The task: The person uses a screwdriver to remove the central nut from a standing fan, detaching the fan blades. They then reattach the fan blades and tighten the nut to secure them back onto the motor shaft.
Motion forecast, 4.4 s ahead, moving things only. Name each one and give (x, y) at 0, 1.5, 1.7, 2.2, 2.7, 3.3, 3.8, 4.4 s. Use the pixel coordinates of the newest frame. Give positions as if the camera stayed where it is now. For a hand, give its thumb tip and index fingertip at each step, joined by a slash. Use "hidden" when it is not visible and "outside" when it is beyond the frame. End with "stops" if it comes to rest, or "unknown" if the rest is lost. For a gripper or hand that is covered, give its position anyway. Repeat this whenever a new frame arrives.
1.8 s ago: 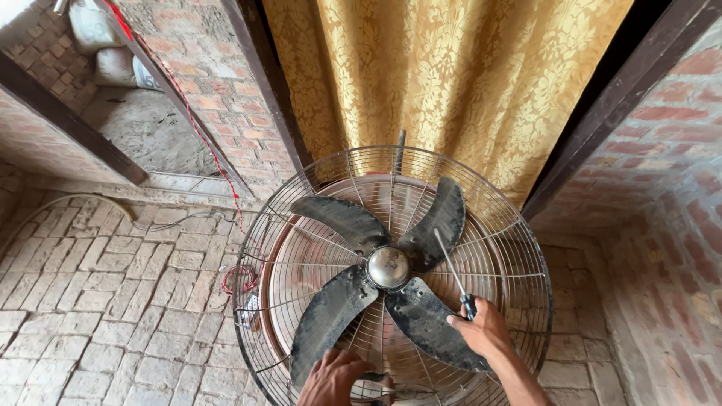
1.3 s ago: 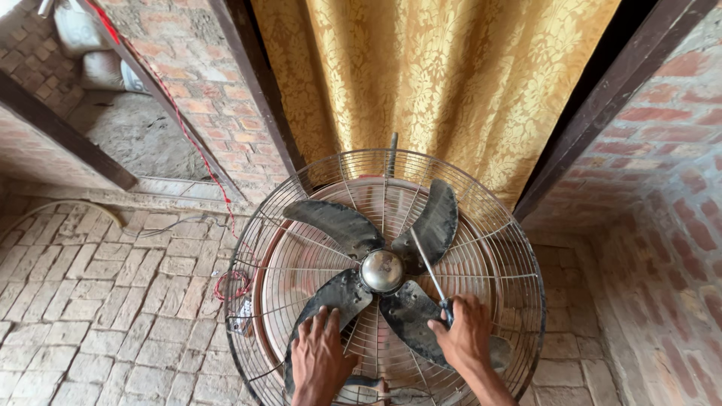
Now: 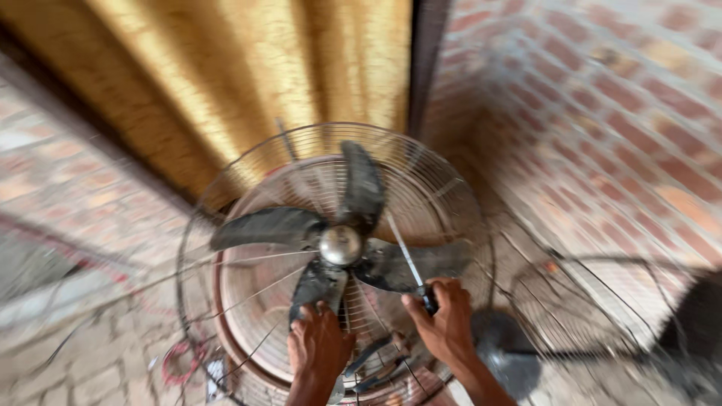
black-handled screwdriver: (412, 267) (507, 391) outside outside outside outside outside outside
left hand: (353, 337)/(316, 307) (498, 364)/(481, 349) (520, 372)/(508, 361) (607, 402)/(585, 343) (622, 389)/(617, 325) (625, 390)/(622, 343) (616, 364)/(616, 332) (637, 361)/(642, 329)
right hand: (406, 299)/(428, 289) outside outside outside outside outside outside outside

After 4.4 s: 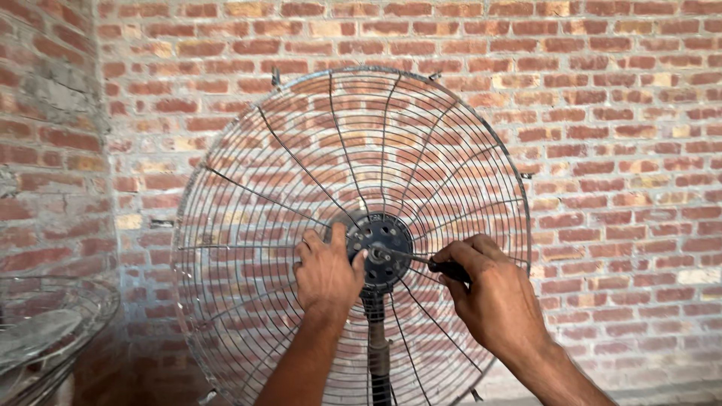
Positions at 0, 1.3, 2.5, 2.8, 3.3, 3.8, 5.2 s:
black-handled screwdriver: (420, 261) (405, 269) (395, 259) (384, 252) (395, 257) (383, 249) (381, 253)
left hand: (364, 256)/(336, 231) (357, 251)/(330, 236) (354, 245)/(330, 235) stops
right hand: (441, 277)/(439, 259) (413, 287)/(422, 279) (401, 274)/(413, 257) (416, 287)/(406, 273) (410, 291)/(420, 266) (413, 271)/(406, 259) (394, 278)/(403, 265)

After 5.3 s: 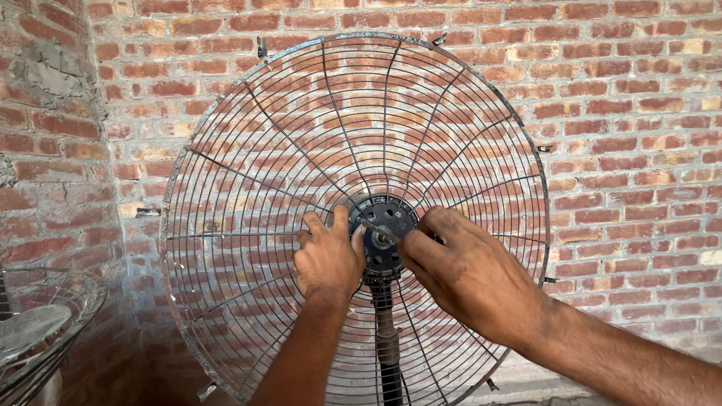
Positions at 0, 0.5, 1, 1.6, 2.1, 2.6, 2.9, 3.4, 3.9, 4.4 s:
right hand: (406, 267)/(409, 251) (413, 255)/(426, 233) (415, 268)/(415, 244) (422, 267)/(403, 238) (415, 256)/(410, 234) (404, 257)/(413, 233) (399, 258)/(407, 237) (433, 255)/(405, 235) (400, 250)/(416, 234) (438, 243)/(415, 225)

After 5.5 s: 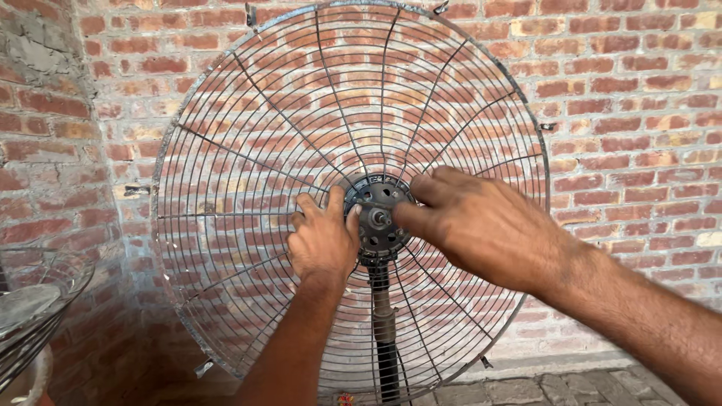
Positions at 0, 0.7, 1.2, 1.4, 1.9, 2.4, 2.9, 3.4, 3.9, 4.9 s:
black-handled screwdriver: (395, 206) (399, 206) (401, 204) (404, 204) (397, 214) (409, 210) (408, 213) (406, 210) (434, 206) (403, 191)
left hand: (358, 209)/(334, 198) (357, 209)/(333, 195) (357, 209)/(334, 195) (358, 207)/(335, 196) (360, 210)/(335, 197) (359, 211)/(334, 197) (358, 212)/(335, 197) (358, 211)/(334, 196) (359, 209)/(333, 190) (346, 218)/(360, 198)
right hand: (417, 231)/(408, 214) (445, 214)/(417, 206) (417, 217)/(450, 212) (413, 221)/(427, 195) (406, 240)/(418, 221) (439, 220)/(440, 206) (411, 232)/(443, 219) (442, 222)/(430, 214) (451, 220)/(471, 210) (421, 225)/(434, 222)

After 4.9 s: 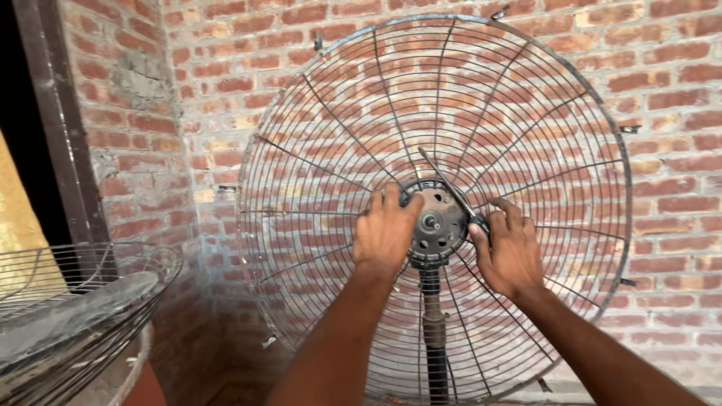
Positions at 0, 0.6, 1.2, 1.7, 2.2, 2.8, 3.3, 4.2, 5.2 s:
left hand: (398, 220)/(412, 201) (400, 213)/(410, 201) (398, 210)/(409, 193) (394, 203)/(404, 196) (401, 209)/(405, 200) (413, 202)/(396, 199) (412, 208)/(408, 198) (407, 214)/(411, 195) (397, 215)/(412, 200)

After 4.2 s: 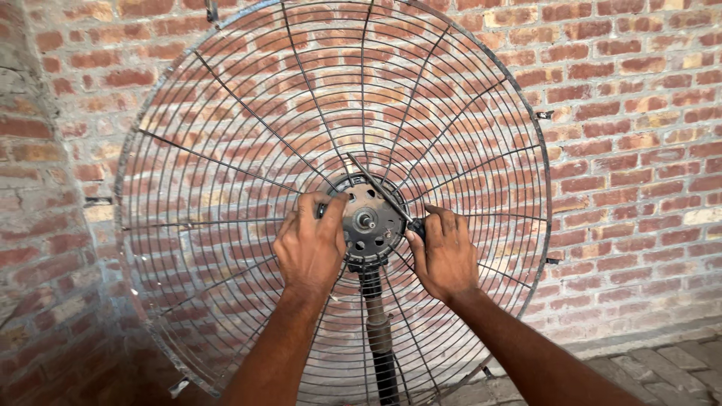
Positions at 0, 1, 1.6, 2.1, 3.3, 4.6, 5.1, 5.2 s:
black-handled screwdriver: (388, 198) (389, 198) (389, 198) (393, 200) (435, 378) outside outside outside
left hand: (338, 219)/(340, 198) (328, 220)/(342, 202) (331, 211)/(334, 198) (327, 216)/(326, 203) outside outside outside outside
right hand: (408, 231)/(428, 226) (409, 232)/(428, 227) (409, 233)/(428, 231) (410, 235)/(430, 233) outside outside outside outside

